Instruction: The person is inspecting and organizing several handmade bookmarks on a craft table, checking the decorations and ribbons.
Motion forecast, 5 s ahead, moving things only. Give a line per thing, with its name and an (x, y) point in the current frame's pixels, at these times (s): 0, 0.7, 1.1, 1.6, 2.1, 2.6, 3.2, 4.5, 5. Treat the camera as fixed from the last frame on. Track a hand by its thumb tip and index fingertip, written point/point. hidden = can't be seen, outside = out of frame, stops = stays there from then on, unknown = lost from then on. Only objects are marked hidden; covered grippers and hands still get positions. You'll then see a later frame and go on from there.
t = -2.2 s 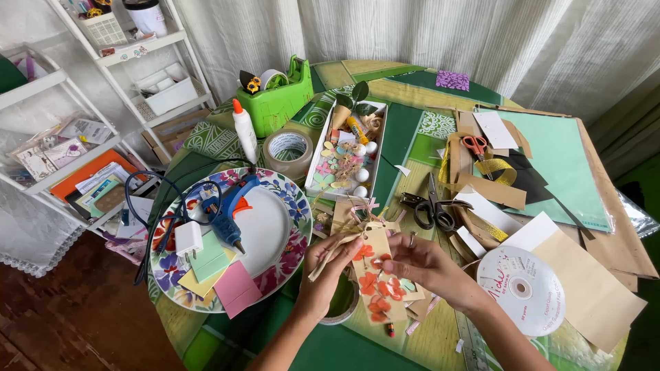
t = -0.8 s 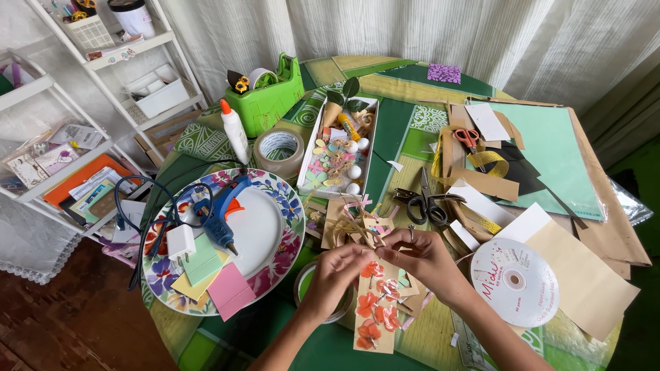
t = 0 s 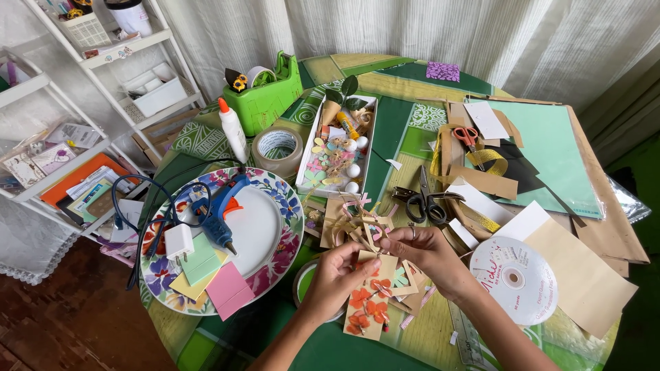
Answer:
tan bookmark with orange pressed flowers: (370, 296) (374, 302) (386, 304) (374, 274) (383, 214) (390, 135) (375, 162) (394, 181) (410, 168)
left hand: (378, 264)/(375, 267) (376, 266)/(376, 263) (376, 258)/(371, 262) (338, 232)/(342, 233) (361, 214)/(368, 215) (366, 130)/(367, 125) (364, 129)/(364, 127) (378, 140)/(384, 151) (391, 174)/(397, 176)
right hand: (384, 245)/(377, 248) (378, 243)/(377, 249) (374, 247)/(369, 253) (374, 250)/(372, 261) (402, 196)/(391, 201) (420, 134)/(416, 131) (390, 161)/(391, 162) (399, 150)/(403, 159) (428, 128)/(422, 142)

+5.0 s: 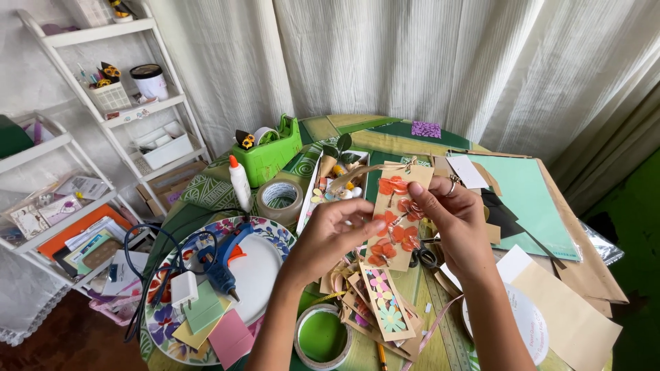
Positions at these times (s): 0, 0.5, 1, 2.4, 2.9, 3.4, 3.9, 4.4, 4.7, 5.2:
tan bookmark with orange pressed flowers: (398, 216) (378, 183) (389, 174) (338, 200) (309, 194) (312, 196) (333, 203) (342, 200) (348, 199) (357, 196)
bookmark with pastel paper flowers: (386, 302) (386, 302) (386, 302) (386, 302) (386, 302) (389, 292) (412, 225) (375, 224) stops
left hand: (383, 222)/(388, 223) (363, 205)/(368, 205) (379, 220)/(378, 224) (357, 187)/(371, 178) (322, 179)/(338, 175) (321, 178)/(339, 175) (326, 174)/(363, 185) (390, 205)/(352, 234) (395, 219)/(403, 199) (392, 219)/(397, 204)
right hand: (411, 184)/(407, 195) (390, 206)/(389, 207) (398, 194)/(398, 198) (363, 227)/(361, 223) (373, 260)/(369, 247) (380, 264)/(370, 250) (449, 194)/(457, 160) (401, 196)/(420, 164) (398, 198)/(417, 164) (411, 182)/(432, 175)

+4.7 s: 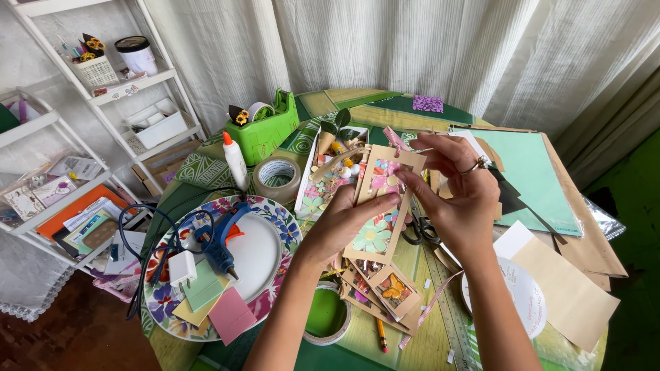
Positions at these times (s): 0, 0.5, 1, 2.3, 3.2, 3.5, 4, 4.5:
bookmark with pastel paper flowers: (383, 205) (379, 201) (387, 215) (393, 227) stops
left hand: (397, 197)/(406, 176) (394, 196)/(400, 181) (392, 215)/(399, 217) (411, 220)/(411, 238) (416, 212)/(402, 243) (395, 208)/(399, 231) (410, 216)/(424, 220) (419, 211)/(432, 214)
right hand: (400, 174)/(422, 138) (415, 158)/(437, 149) (387, 178)/(395, 169) (404, 170)/(409, 168) (422, 157)/(419, 164) (400, 180)/(413, 171) (385, 185)/(399, 176) (385, 181)/(398, 175)

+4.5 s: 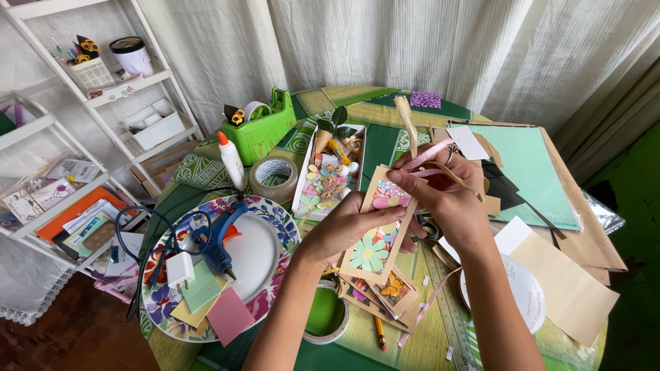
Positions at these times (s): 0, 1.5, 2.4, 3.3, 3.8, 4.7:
bookmark with pastel paper flowers: (378, 226) (350, 210) (290, 178) (292, 179) (353, 202) hidden
bookmark with orange butterfly: (384, 276) (384, 276) (384, 276) (387, 269) (405, 224) (373, 202)
left hand: (413, 209)/(427, 211) (369, 184)/(388, 186) (288, 153)/(303, 134) (293, 152)/(307, 135) (341, 145)/(355, 159) (408, 194)/(411, 199)
right hand: (378, 179)/(391, 172) (411, 156)/(412, 152) (368, 250)/(364, 229) (365, 237)/(365, 230) (419, 164)/(418, 160) (394, 165)/(403, 148)

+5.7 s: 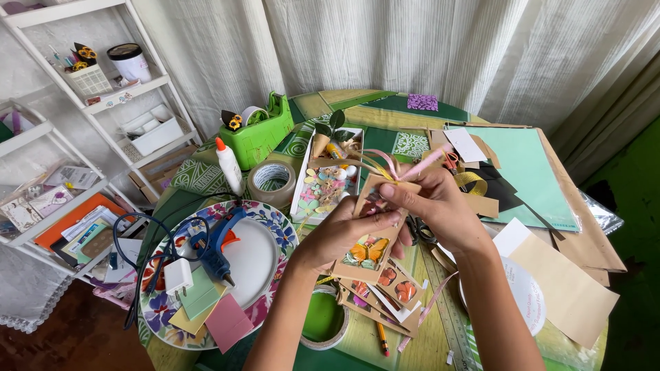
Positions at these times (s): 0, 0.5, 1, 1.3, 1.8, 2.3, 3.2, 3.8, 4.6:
bookmark with orange butterfly: (375, 229) (373, 232) (364, 237) (362, 239) (363, 237) (363, 238) (341, 209) (309, 191) (355, 212)
bookmark with three round orange flower windows: (389, 277) (389, 277) (389, 277) (389, 277) (389, 277) (389, 277) (389, 277) (387, 280) (393, 226)
left hand: (406, 216)/(413, 226) (405, 221)/(411, 227) (396, 226)/(405, 239) (398, 230)/(406, 245) (393, 227)/(400, 242) (392, 230)/(396, 248) (362, 177)/(374, 191) (304, 159)/(328, 150) (371, 163)/(391, 168)
right hand: (374, 195)/(373, 200) (390, 172)/(370, 173) (396, 209)/(389, 192) (400, 211)/(391, 195) (403, 203)/(403, 200) (410, 200)/(413, 193) (412, 182)/(406, 170) (359, 275)/(366, 247) (397, 211)/(400, 163)

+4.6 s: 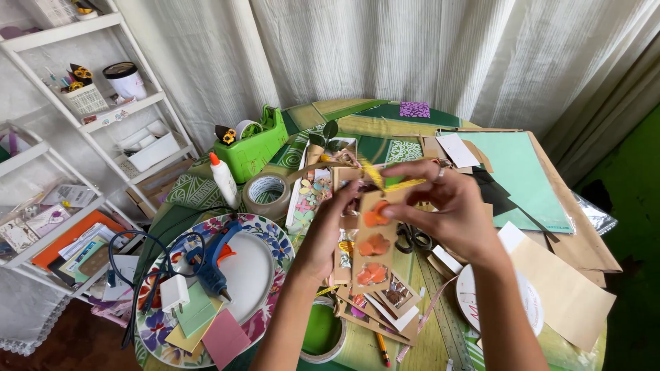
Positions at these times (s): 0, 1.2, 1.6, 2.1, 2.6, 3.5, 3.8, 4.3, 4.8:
bookmark with three round orange flower windows: (375, 241) (314, 205) (301, 200) (303, 200) (330, 213) hidden hidden hidden hidden
glossy window bookmark with brown petals: (393, 292) (393, 292) (393, 292) (373, 284) (362, 256) (348, 226) (317, 208) (290, 201) (294, 206)
left hand: (357, 176)/(379, 179) (315, 172)/(335, 162) (302, 171)/(313, 163) (306, 173)/(319, 164) (311, 167)/(360, 181) (384, 224)/(385, 211) (349, 198)/(358, 174) (317, 170)/(329, 156) (291, 166)/(313, 151)
right hand: (385, 223)/(384, 176) (366, 199)/(372, 156) (360, 272)/(359, 242) (357, 278)/(358, 253) (398, 221)/(401, 199) (359, 185)/(381, 162) (378, 171)/(385, 160) (353, 229)/(349, 230) (356, 230)/(356, 232)

